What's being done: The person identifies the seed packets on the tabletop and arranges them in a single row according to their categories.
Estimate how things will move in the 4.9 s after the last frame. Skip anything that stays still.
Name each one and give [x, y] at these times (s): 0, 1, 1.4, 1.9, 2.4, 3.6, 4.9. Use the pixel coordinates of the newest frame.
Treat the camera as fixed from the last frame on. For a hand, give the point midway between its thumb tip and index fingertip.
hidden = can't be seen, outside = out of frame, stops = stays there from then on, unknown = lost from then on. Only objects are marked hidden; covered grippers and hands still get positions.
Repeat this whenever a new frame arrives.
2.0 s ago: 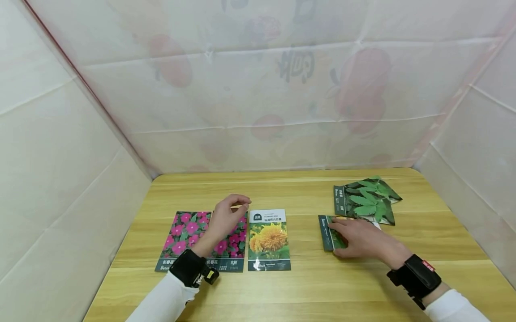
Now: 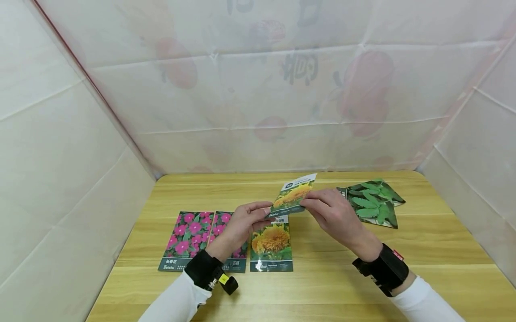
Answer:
yellow sunflower seed packet: [292, 196] [290, 194] [293, 198] [295, 202] [301, 205] [313, 236] [312, 240]
left hand: [266, 209] [266, 210] [269, 214] [272, 217] [269, 215] [253, 212] [247, 211]
right hand: [300, 208] [314, 201] [316, 195] [313, 197] [319, 200] [326, 230] [356, 207]

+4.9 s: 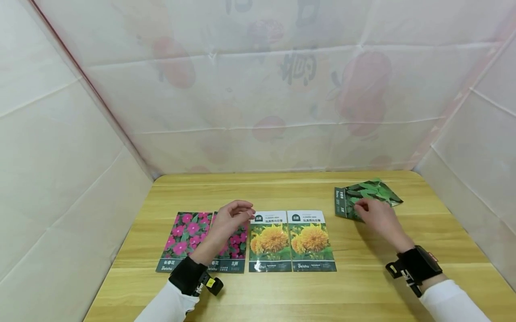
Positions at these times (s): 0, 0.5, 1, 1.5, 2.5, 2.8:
left hand: [246, 211] [241, 210] [240, 210] [239, 210] [234, 204] [236, 205]
right hand: [354, 207] [364, 198] [362, 200] [362, 200] [378, 192] [371, 186]

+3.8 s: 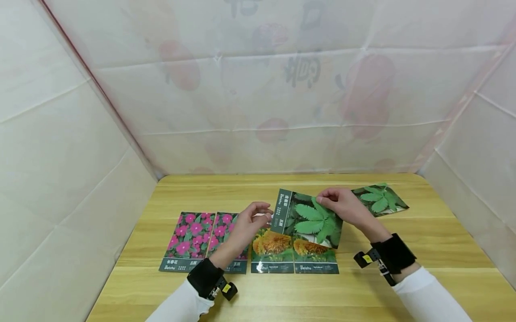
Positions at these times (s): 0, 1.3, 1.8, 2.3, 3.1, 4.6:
green mimosa seed packet: [307, 218] [291, 204] [286, 191] [287, 189] [323, 206] [354, 240]
left hand: [266, 212] [262, 216] [262, 213] [269, 210] [254, 209] [235, 207]
right hand: [315, 201] [328, 191] [315, 196] [305, 197] [342, 203] [370, 231]

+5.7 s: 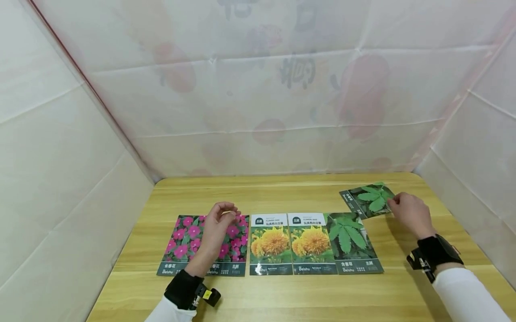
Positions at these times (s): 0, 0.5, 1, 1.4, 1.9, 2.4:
green mimosa seed packet: [372, 200] [371, 200] [376, 198] [385, 193] [387, 181] [354, 192]
right hand: [390, 206] [387, 204] [393, 202] [408, 190] [412, 179] [373, 185]

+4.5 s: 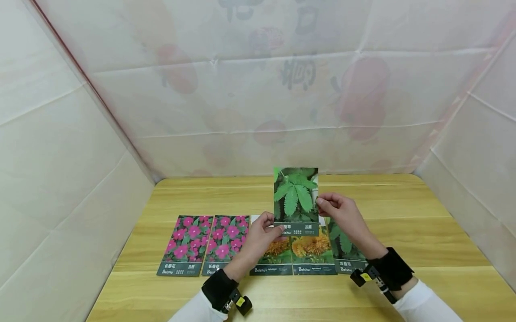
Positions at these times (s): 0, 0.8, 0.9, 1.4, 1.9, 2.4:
green mimosa seed packet: [296, 200] [344, 204] [353, 206] [388, 217] [398, 235] [398, 242]
left hand: [277, 229] [265, 220] [261, 218] [249, 215] [246, 215] [244, 216]
right hand: [315, 202] [363, 200] [372, 202] [405, 215] [415, 229] [414, 236]

